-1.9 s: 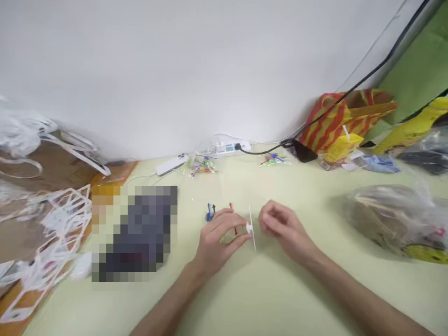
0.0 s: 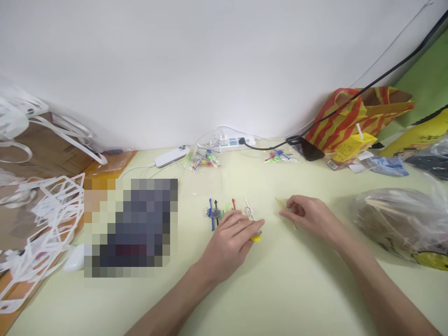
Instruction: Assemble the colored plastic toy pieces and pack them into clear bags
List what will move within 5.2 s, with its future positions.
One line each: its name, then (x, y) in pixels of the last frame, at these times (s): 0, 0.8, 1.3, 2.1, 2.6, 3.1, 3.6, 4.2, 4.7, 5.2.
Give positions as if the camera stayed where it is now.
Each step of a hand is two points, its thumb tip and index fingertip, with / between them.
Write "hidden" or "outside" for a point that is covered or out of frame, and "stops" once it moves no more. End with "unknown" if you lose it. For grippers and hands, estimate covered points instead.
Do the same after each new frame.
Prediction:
yellow plastic arrow: (286, 212) (283, 202) (276, 202) (270, 225) (266, 231) (268, 239) (267, 236) (279, 216) (272, 211) (271, 209)
yellow round spinner base: (257, 238) (247, 230) (257, 227) (256, 227) (259, 231) (261, 238) (260, 231) (275, 210) (269, 209) (269, 209)
left hand: (251, 233)/(268, 226) (251, 234)/(254, 233) (260, 230)/(260, 230) (258, 231)/(258, 226) (261, 237)/(259, 229) (262, 244)/(263, 233) (260, 241)/(263, 232) (214, 203)/(219, 195) (200, 201)/(206, 190) (203, 201)/(205, 201)
right hand: (282, 212)/(290, 214) (287, 206)/(286, 210) (280, 205)/(277, 203) (271, 228)/(270, 229) (264, 235)/(267, 233) (266, 241)/(267, 238) (267, 235)/(264, 234) (272, 206)/(275, 211) stops

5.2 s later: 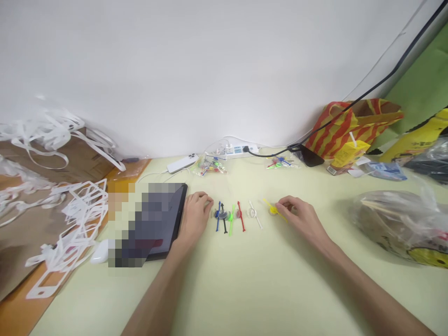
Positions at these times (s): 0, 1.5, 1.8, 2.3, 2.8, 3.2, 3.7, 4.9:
blue plastic spinner arrow with base: (218, 215) (212, 206) (220, 204) (258, 219) (265, 234) (270, 249) (269, 247) (282, 240)
small clear plastic bag: (213, 189) (205, 189) (195, 180) (233, 259) (231, 266) (234, 266) (241, 265) (243, 263)
left hand: (211, 202)/(214, 203) (201, 196)/(202, 192) (186, 200)/(188, 199) (226, 279)/(223, 255) (237, 294)/(236, 243) (241, 291)/(238, 243) (243, 289)/(240, 243) (245, 241)/(250, 248)
right hand: (277, 205)/(277, 212) (214, 213)/(217, 218) (222, 198)/(222, 201) (264, 219)/(259, 221) (266, 239)/(262, 234) (259, 256)/(252, 248) (257, 251)/(263, 262) (275, 248)/(275, 251)

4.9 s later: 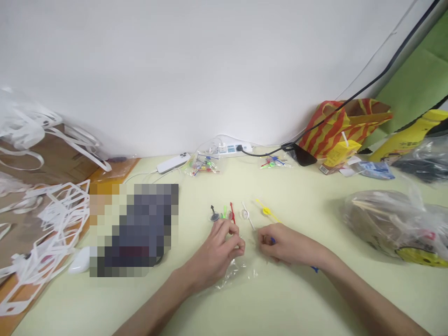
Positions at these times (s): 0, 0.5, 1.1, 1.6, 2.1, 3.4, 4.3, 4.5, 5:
blue plastic spinner arrow with base: (274, 243) (285, 258) (284, 271) (295, 280) (298, 285) hidden hidden (231, 251) (239, 249)
small clear plastic bag: (234, 269) (235, 270) (230, 273) (229, 274) (230, 273) (224, 282) (230, 291) (232, 283) (243, 269)
left hand: (237, 246)/(242, 252) (237, 251)/(240, 258) (237, 251)/(239, 257) (239, 252)/(239, 257) (237, 251)/(239, 257) (239, 252)/(239, 256) (243, 261)/(245, 272) (253, 279)/(257, 250) (253, 293)/(256, 237)
right hand: (268, 251)/(268, 254) (286, 239)/(284, 227) (305, 289)/(303, 282) (312, 289)/(317, 298) (315, 286)/(314, 290) (249, 236)/(251, 246) (237, 258)/(242, 264) (246, 248)/(247, 255) (252, 255)/(260, 249)

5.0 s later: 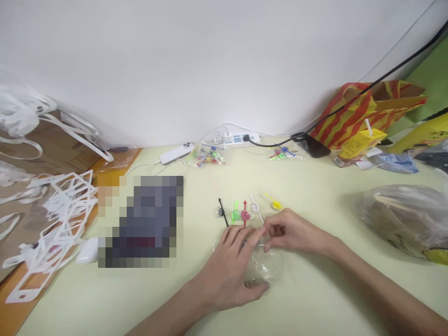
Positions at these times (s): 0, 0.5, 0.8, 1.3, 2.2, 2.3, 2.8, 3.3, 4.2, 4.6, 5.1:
black plastic spinner arrow with base: (222, 212) (221, 210) (220, 199) (288, 237) (297, 241) (297, 242) (292, 248) (281, 248) (254, 250) hidden hidden
left hand: (263, 289)/(267, 232) (267, 289)/(265, 234) (268, 294)/(265, 234) (262, 284)/(262, 224) (265, 285)/(263, 222) (265, 285)/(263, 222) (265, 285)/(262, 220) (267, 292)/(263, 222) (262, 279)/(261, 222) (261, 276)/(263, 225) (263, 276)/(262, 228)
right hand: (263, 251)/(270, 244) (224, 221)/(223, 212) (224, 204)/(216, 203) (295, 243)/(284, 243) (303, 250)/(272, 220) (305, 251)/(276, 227) (298, 259)/(298, 261) (295, 242)/(296, 244) (266, 252)/(266, 260) (254, 245)/(264, 266) (245, 215)/(249, 220)

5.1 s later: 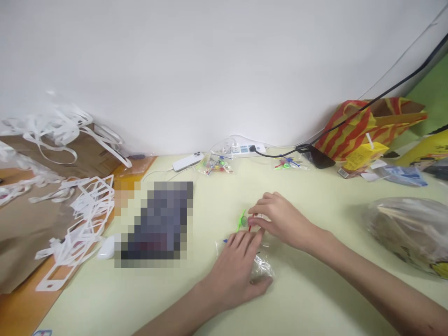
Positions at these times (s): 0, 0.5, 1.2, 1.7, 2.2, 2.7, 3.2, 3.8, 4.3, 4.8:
green plastic spinner arrow with base: (243, 220) (233, 220) (345, 260) (357, 273) (312, 270) (261, 268) (255, 264) (251, 266) hidden hidden
left hand: (269, 282)/(268, 233) (271, 289)/(270, 237) (266, 283)/(266, 227) (263, 284)/(263, 225) (265, 290)/(264, 226) (266, 294)/(265, 229) (267, 285)/(265, 228) (269, 285)/(265, 229) (264, 280)/(263, 226) (266, 281)/(261, 223)
right hand: (251, 219)/(255, 225) (237, 218)/(235, 218) (320, 237)/(316, 233) (387, 293)/(381, 287) unknown

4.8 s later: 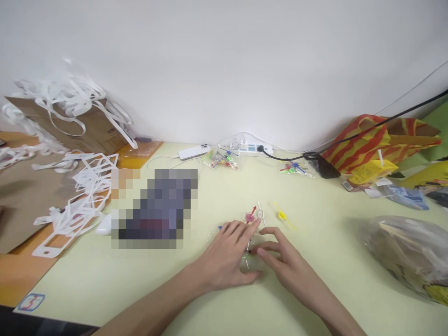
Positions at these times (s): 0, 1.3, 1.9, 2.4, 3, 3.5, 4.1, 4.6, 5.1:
red plastic spinner arrow with base: (251, 217) (251, 217) (253, 217) (244, 191) (243, 190) (273, 225) (242, 251) (246, 241) (245, 241)
small clear plastic bag: (245, 258) (247, 250) (244, 249) (246, 248) (244, 247) (240, 243) stops
left hand: (260, 277)/(263, 221) (257, 271)/(262, 221) (255, 267)/(258, 216) (252, 267)/(257, 219) (252, 265)/(256, 217) (250, 260)/(252, 212) (249, 256)/(255, 212) stops
right hand: (261, 248)/(261, 237) (260, 249)/(265, 262) (254, 219)/(252, 217) (247, 202)/(246, 205) (255, 190)/(254, 193) (286, 216)/(284, 224) (255, 241)/(253, 253) (257, 236)/(254, 244) (258, 246)/(256, 260)

